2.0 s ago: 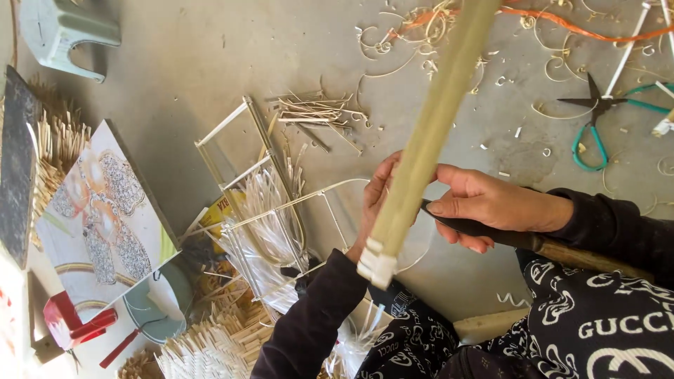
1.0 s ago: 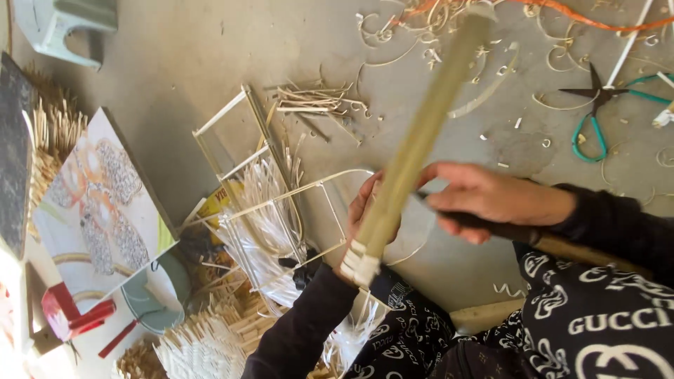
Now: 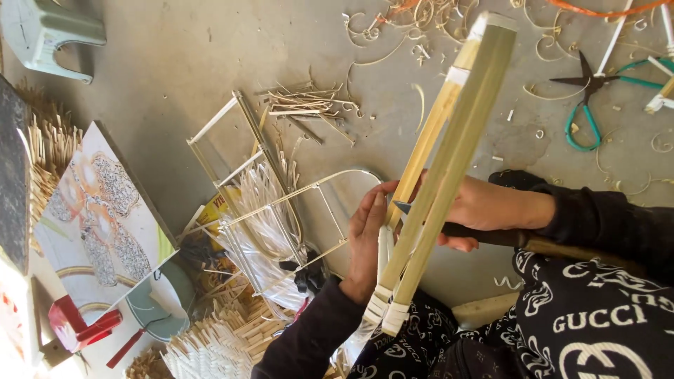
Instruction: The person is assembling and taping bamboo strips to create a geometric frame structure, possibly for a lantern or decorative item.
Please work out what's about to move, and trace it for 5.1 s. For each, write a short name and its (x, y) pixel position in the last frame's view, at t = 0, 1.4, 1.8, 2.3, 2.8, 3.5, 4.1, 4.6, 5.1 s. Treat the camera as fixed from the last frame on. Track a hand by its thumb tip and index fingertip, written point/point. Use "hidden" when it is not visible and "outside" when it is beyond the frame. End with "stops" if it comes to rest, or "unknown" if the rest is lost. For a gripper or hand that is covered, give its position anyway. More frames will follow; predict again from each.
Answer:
curved bamboo frame with white bindings: (437, 174) (402, 263) (406, 269) (381, 271) (385, 269) (323, 204) (406, 232) (380, 232) (392, 241)
knife with dark blade and wooden handle: (511, 238) (526, 245) (514, 248) (508, 241) (512, 246) (516, 228) (518, 214) (508, 227) (510, 221)
left hand: (379, 196)/(396, 187) (388, 262)/(405, 255) (383, 271)/(405, 263) (382, 261)/(398, 241) (399, 231)/(412, 223) (387, 204)/(400, 197) (392, 207)/(402, 183) (385, 201)/(405, 195) (400, 212)/(403, 199)
right hand: (422, 210)/(396, 201) (435, 219)/(425, 221) (434, 217)/(419, 220) (424, 212)/(397, 203) (424, 215)/(402, 211) (421, 194)/(391, 170) (429, 190)/(416, 192) (420, 200)/(404, 187) (423, 194)/(400, 183)

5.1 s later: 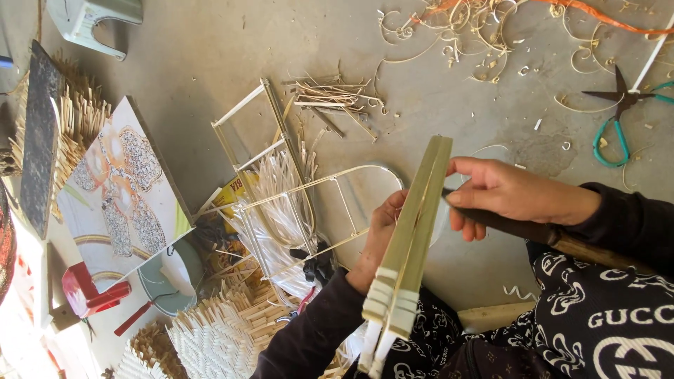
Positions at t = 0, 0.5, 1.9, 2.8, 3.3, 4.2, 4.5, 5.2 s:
curved bamboo frame with white bindings: (411, 242) (423, 259) (398, 258) (416, 250) (408, 249) (424, 254) (407, 254) (370, 216)
knife with dark blade and wooden handle: (537, 233) (535, 240) (529, 236) (533, 235) (529, 241) (526, 244) (527, 241) (523, 234)
left hand: (422, 215)/(425, 201) (416, 209)/(421, 203) (411, 212)/(417, 204) (412, 209)/(420, 204) (408, 210)/(420, 208) (408, 213)/(420, 211) (404, 221)/(418, 216) (402, 216)/(413, 211)
right hand: (448, 198)/(424, 185) (444, 203)/(419, 194) (442, 203)/(418, 196) (436, 202)/(410, 197) (430, 214)/(411, 199) (428, 214)/(423, 220) (431, 210)/(410, 205) (423, 209)/(409, 164)

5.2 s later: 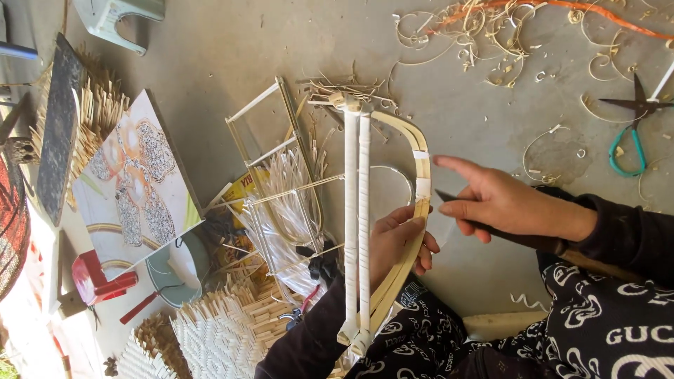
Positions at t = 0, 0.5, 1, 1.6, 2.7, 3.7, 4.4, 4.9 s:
curved bamboo frame with white bindings: (384, 216) (406, 207) (391, 170) (418, 177) (427, 207) (432, 222) (459, 224) (439, 224)
knife with dark blade and wooden handle: (542, 243) (463, 217) (557, 232) (550, 242) (550, 251) (556, 251) stops
left hand: (417, 217)/(428, 214) (425, 226)/(435, 207) (421, 232)/(436, 221) (410, 211)/(441, 208) (432, 231)/(442, 222) (428, 221)/(444, 220) (435, 217)/(449, 210) (430, 225)/(446, 219)
right hand: (440, 212)/(427, 166) (439, 227)/(438, 204) (458, 192)/(443, 180) (450, 200)/(429, 191) (451, 215)/(436, 210) (449, 217)/(434, 208) (454, 228)/(446, 224) (458, 218)/(451, 222)

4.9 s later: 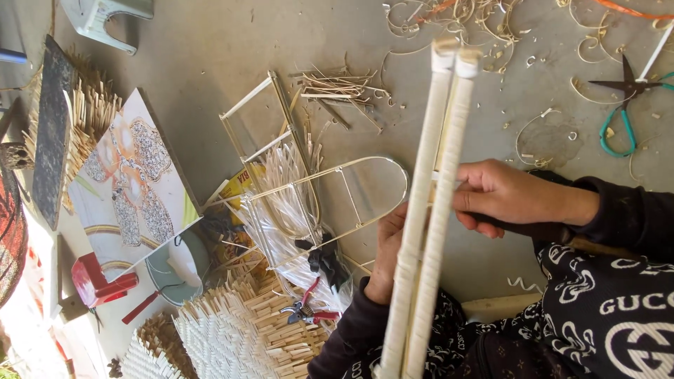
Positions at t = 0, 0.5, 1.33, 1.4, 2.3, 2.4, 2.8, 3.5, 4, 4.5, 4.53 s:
curved bamboo frame with white bindings: (430, 211) (434, 212) (441, 207) (429, 207) (443, 171) (438, 166) (440, 166) (445, 171) (414, 151) (406, 140) (403, 135)
knife with dark blade and wooden handle: (548, 233) (542, 237) (544, 234) (542, 239) (541, 241) (541, 238) (540, 241) (543, 241) (540, 238) (482, 214) (481, 214)
left hand: (420, 213)/(437, 206) (428, 210)/(442, 208) (424, 210)/(440, 206) (422, 213)/(438, 206) (420, 221)/(438, 212) (422, 220)/(433, 219) (416, 217)/(434, 210) (422, 227)/(436, 214) (411, 216)/(427, 211) (424, 215)/(427, 185) (424, 215)/(428, 185)
right hand: (449, 205)/(442, 210) (442, 212)/(435, 214) (443, 208)/(435, 207) (440, 212)/(430, 204) (441, 213)/(433, 216) (440, 213)/(433, 215) (440, 216)/(434, 214) (439, 215)/(431, 216) (434, 216)/(417, 201) (456, 237)/(442, 182) (456, 236)/(438, 183)

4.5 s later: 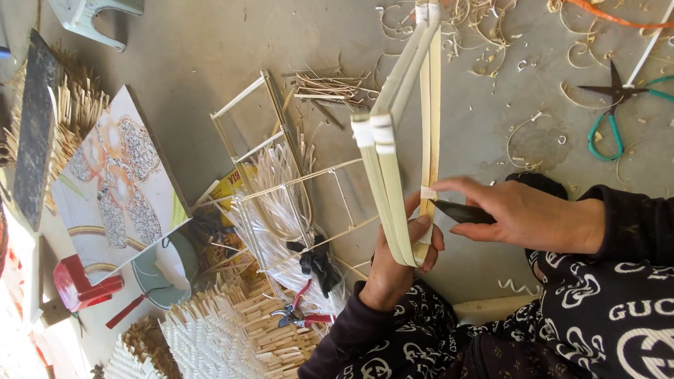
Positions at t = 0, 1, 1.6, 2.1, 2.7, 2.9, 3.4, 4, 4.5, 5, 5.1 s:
curved bamboo frame with white bindings: (403, 137) (379, 161) (409, 154) (398, 167) (402, 170) (441, 174) (419, 182) (433, 182) (444, 184) (415, 175) (413, 175)
knife with dark blade and wooden handle: (479, 216) (540, 222) (542, 224) (527, 239) (561, 222) (541, 240) (545, 246) stops
left hand: (423, 216)/(426, 187) (415, 209)/(431, 206) (397, 206)/(412, 204) (396, 207)/(415, 198) (402, 226)/(418, 216) (405, 210)/(421, 211) (414, 230)/(425, 223) (410, 219)/(426, 221) (408, 209)/(422, 211) (417, 225)/(427, 219) (410, 218)/(422, 213)
right hand: (454, 238)/(437, 185) (454, 184)/(427, 177) (444, 189)/(426, 190) (438, 213)/(413, 199) (471, 176)/(452, 179) (445, 217)/(442, 229) (450, 214)/(451, 224) (452, 216)/(447, 225) (454, 230)/(432, 220) (447, 211)/(436, 207) (444, 211)/(428, 199)

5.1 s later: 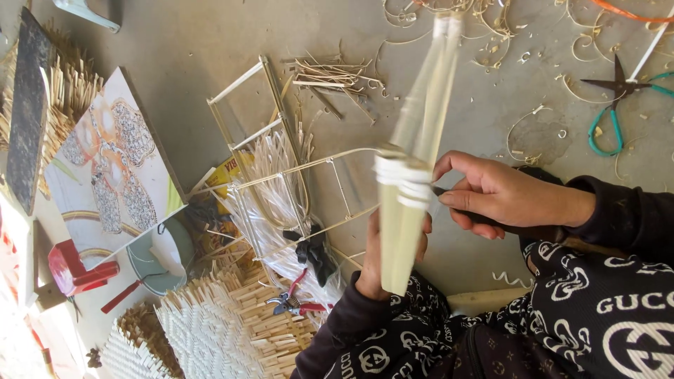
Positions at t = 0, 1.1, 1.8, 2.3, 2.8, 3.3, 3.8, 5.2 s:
curved bamboo frame with white bindings: (413, 163) (440, 180) (423, 169) (428, 164) (433, 165) (435, 165) (455, 170) (489, 178)
knife with dark blade and wooden handle: (548, 234) (541, 232) (541, 238) (544, 234) (553, 231) (545, 235) (548, 219) (551, 251)
left hand: (409, 206)/(421, 201) (402, 205)/(412, 207) (403, 201)/(414, 200) (411, 206)/(416, 202) (419, 216)/(425, 203) (411, 197)/(426, 196) (415, 204)/(429, 202) (431, 211)/(443, 217)
right hand: (443, 199)/(428, 187) (451, 204)/(444, 210) (442, 208)/(422, 199) (445, 197)/(438, 208) (451, 184)/(431, 173) (441, 200)/(429, 196) (461, 171)/(458, 184) (471, 214)/(463, 213)

